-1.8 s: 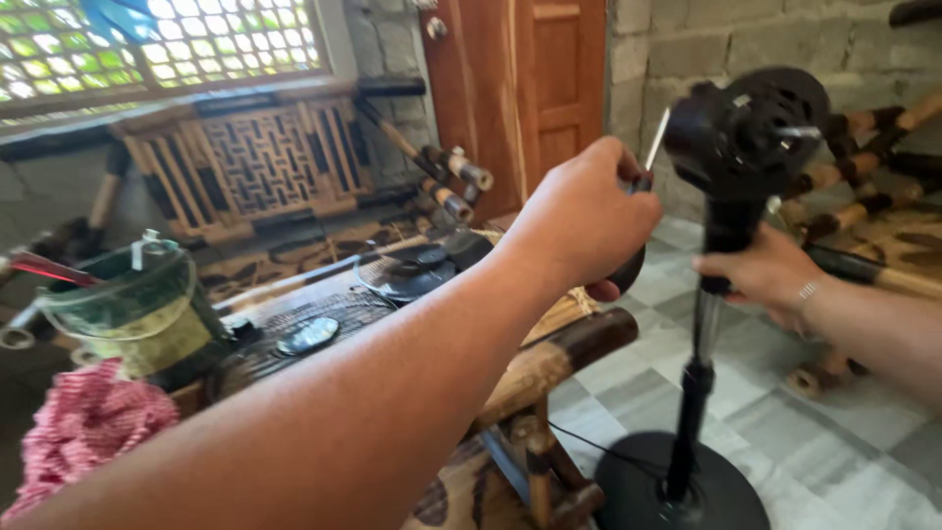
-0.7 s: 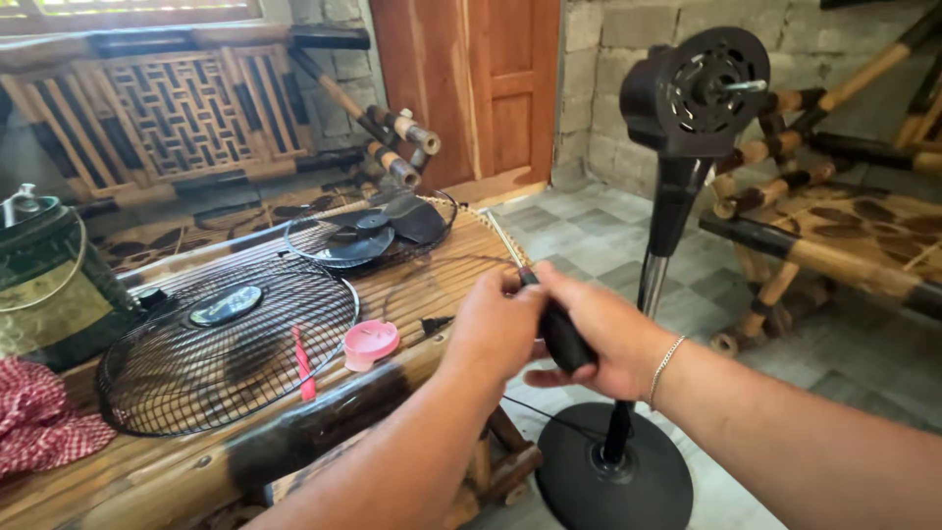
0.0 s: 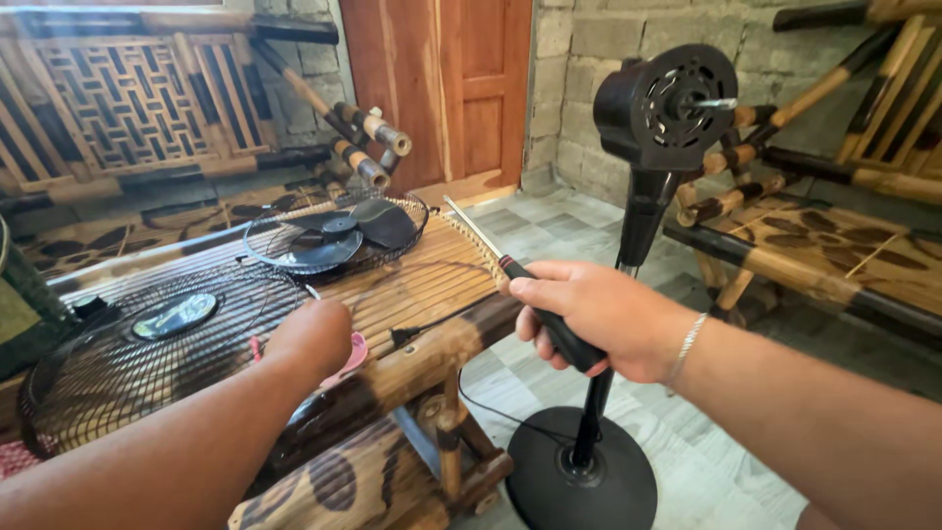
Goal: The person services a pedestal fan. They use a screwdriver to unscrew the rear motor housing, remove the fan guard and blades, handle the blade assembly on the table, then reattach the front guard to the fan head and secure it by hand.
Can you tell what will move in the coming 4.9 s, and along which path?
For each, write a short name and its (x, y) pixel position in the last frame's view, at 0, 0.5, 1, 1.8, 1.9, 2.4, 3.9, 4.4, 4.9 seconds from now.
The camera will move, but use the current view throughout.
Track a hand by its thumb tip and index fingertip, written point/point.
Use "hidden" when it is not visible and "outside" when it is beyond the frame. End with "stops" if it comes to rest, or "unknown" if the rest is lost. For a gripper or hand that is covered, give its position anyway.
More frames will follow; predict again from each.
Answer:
black-handled screwdriver: (536, 299) (686, 126) (890, 87) (913, 95) (908, 100) (864, 95) (787, 77) (841, 67) (842, 58)
left hand: (338, 338)/(336, 339) (556, 112)/(555, 105) (660, 66)/(663, 65) (688, 67)/(699, 65) (691, 69)/(699, 68) (685, 78)/(707, 62) (684, 101)/(687, 111) (698, 102)/(697, 104) (701, 99)/(697, 101)
right hand: (517, 284)/(518, 314) (695, 150)/(678, 132) outside/(910, 86) outside outside/(928, 63) (897, 119)/(885, 93) (819, 89)/(811, 87) (776, 80)/(806, 70) (762, 71)/(789, 66)

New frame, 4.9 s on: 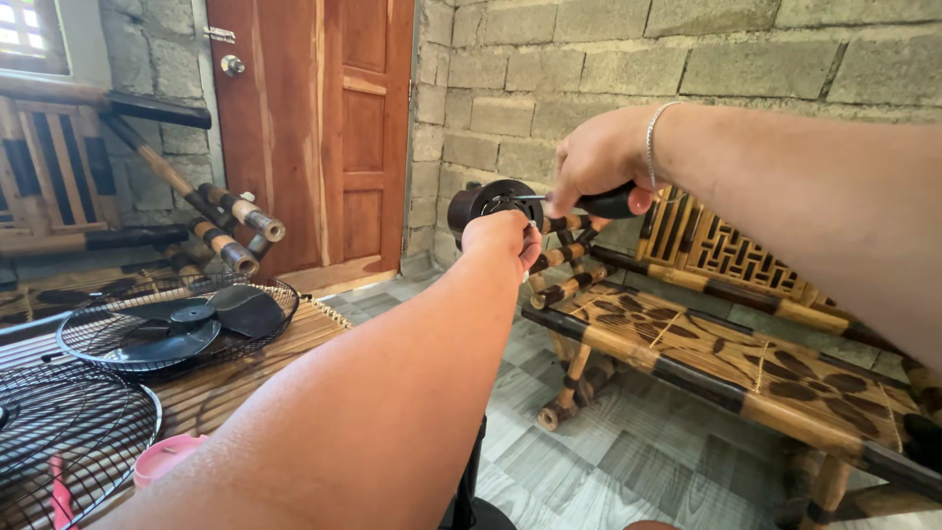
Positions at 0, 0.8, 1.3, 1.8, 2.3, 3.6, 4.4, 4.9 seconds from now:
black-handled screwdriver: (596, 202) (594, 203) (589, 204) (582, 203) (578, 203) (583, 211) (553, 346) (410, 445)
left hand: (527, 215)/(525, 216) (532, 216)/(531, 216) (534, 213)/(528, 215) (531, 213)/(525, 214) (535, 210)/(530, 216) (527, 208)/(529, 215) (522, 209)/(522, 219) (245, 372)/(248, 369)
right hand: (552, 205)/(569, 203) (550, 201)/(566, 219) (547, 207)/(561, 216) (533, 203)/(543, 214) (535, 201)/(539, 214) (534, 204)/(536, 216) (531, 279)/(533, 287) (354, 382)/(356, 384)

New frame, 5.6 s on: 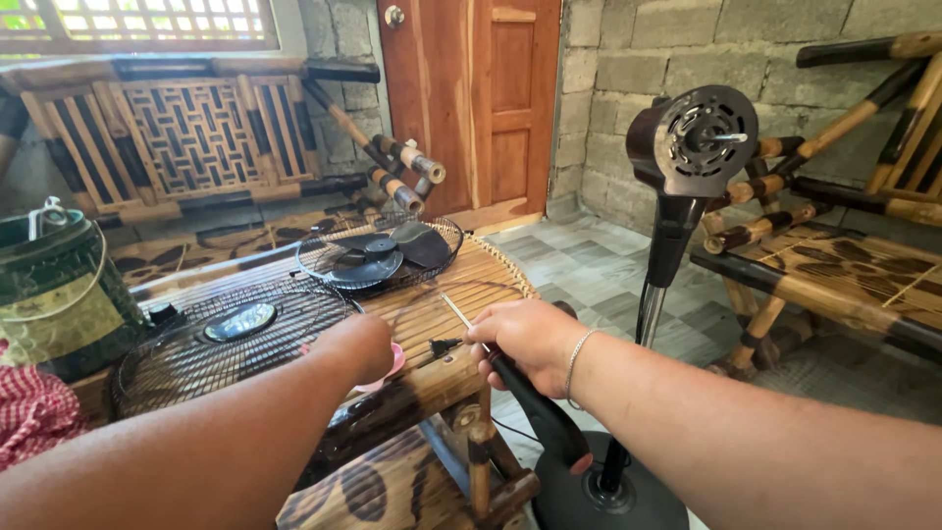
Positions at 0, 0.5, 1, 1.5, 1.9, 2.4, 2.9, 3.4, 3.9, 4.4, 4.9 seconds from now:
black-handled screwdriver: (527, 395) (535, 402) (629, 303) (801, 244) (812, 215) (778, 178) (774, 185) (773, 180) (762, 217) (673, 257) (525, 334)
left hand: (386, 360)/(372, 360) (372, 369)/(366, 363) (585, 181)/(582, 206) (704, 171)/(711, 176) (696, 169)/(703, 177) (695, 165)/(696, 174) (694, 162)/(691, 172) (696, 158)/(690, 171) (703, 168)/(696, 181) (679, 169)/(669, 189) (469, 278)/(471, 292)
right hand: (471, 331)/(473, 337) (472, 331)/(472, 338) (582, 220)/(576, 231) (720, 202)/(714, 218) (717, 190)/(720, 207) (708, 170)/(704, 181) (708, 173)/(703, 183) (707, 168)/(705, 178) (700, 178)/(692, 190) (656, 192)/(644, 190) (499, 299)/(496, 292)

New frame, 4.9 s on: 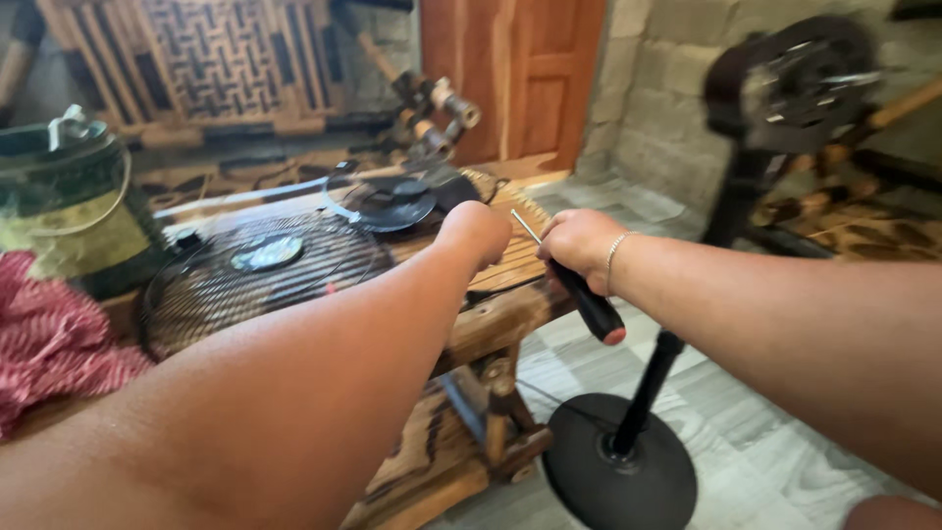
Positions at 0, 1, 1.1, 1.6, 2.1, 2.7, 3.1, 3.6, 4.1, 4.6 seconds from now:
black-handled screwdriver: (577, 289) (490, 281) stops
rear wire fan guard with open hub: (409, 199) (409, 199) (409, 199) (409, 199) (409, 199) (414, 202) (404, 174) (452, 75) outside outside
black fan blade: (409, 194) (409, 194) (409, 194) (406, 191) (379, 178) (283, 202) (274, 199) (258, 226) stops
left hand: (504, 229)/(504, 243) (442, 317)/(428, 313) (447, 317)/(428, 312) (453, 290)/(436, 289) (392, 187)/(345, 148) (303, 200)/(300, 204) (283, 221)/(298, 227) (299, 220)/(311, 244) (349, 94)/(342, 90) (460, 42)/(461, 39)
right hand: (536, 253)/(533, 244) (483, 247)/(496, 249) (478, 224)/(487, 218) (417, 208)/(419, 207) (406, 155)/(396, 156) (447, 235)/(436, 224) (458, 187)/(456, 182) (515, 183)/(504, 181) (548, 208)/(525, 173) outside

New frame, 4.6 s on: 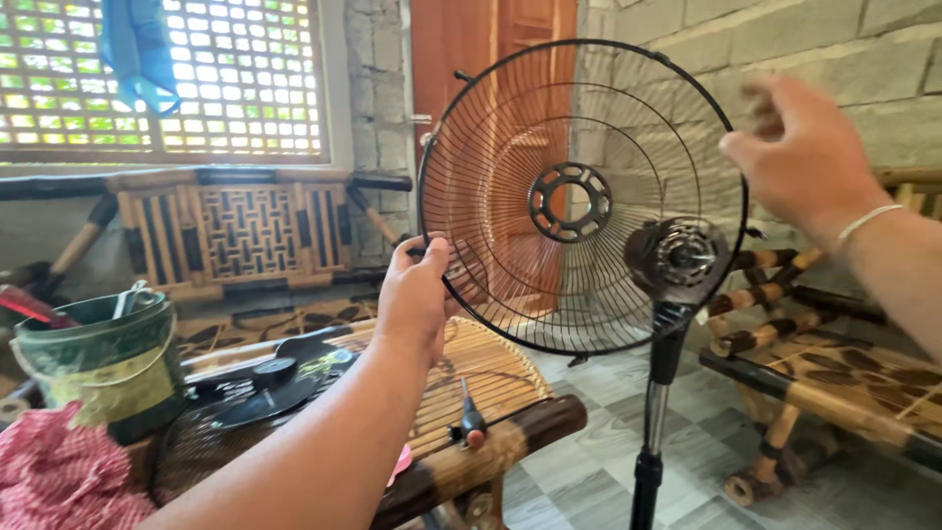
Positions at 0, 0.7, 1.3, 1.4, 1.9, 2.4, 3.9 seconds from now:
rear wire fan guard with open hub: (571, 202) (685, 219) (697, 265) (694, 265) (701, 269) (705, 259) (712, 265)
left hand: (441, 241)/(442, 237) (530, 223)/(537, 222) (567, 282)/(564, 272) (562, 285)/(561, 274) (567, 286)/(566, 279) (566, 272)/(564, 269) (580, 226)/(562, 222)
right hand: (725, 138)/(745, 91) (853, 195)/(836, 192) (849, 253)/(833, 243) (837, 248)/(824, 237) (848, 244)/(836, 238) (854, 222)/(844, 214) (872, 208)/(859, 216)

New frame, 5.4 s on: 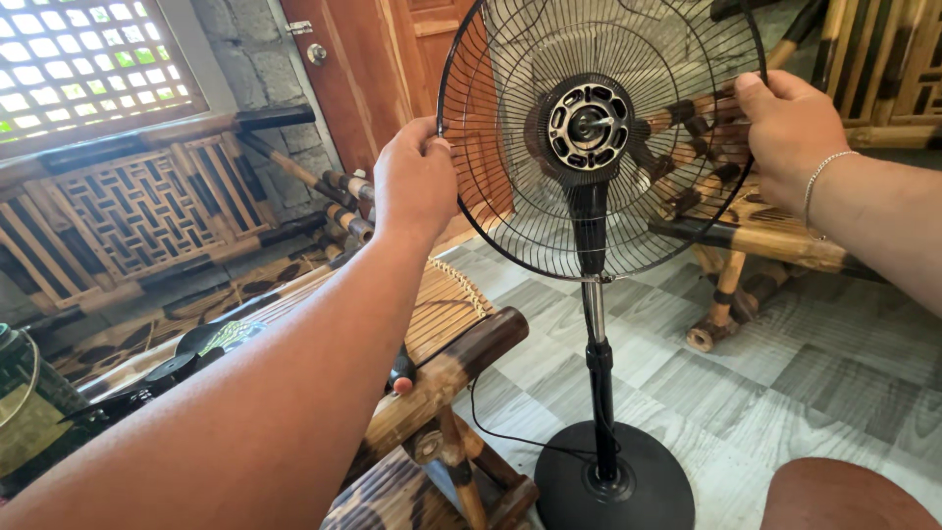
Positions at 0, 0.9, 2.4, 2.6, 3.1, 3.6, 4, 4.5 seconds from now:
left hand: (438, 141)/(446, 124) (438, 143)/(444, 126) (441, 170)/(435, 157) (429, 143)/(434, 134) (434, 140)/(439, 123) (433, 146)/(438, 131) (440, 149)/(440, 134) (435, 148)/(417, 130)
right hand: (745, 76)/(727, 87) (735, 74)/(716, 84) (743, 21)/(734, 39) (736, 32)/(725, 54) (739, 68)/(724, 86) (743, 72)/(721, 90) (734, 95)/(727, 97) (791, 74)/(822, 22)

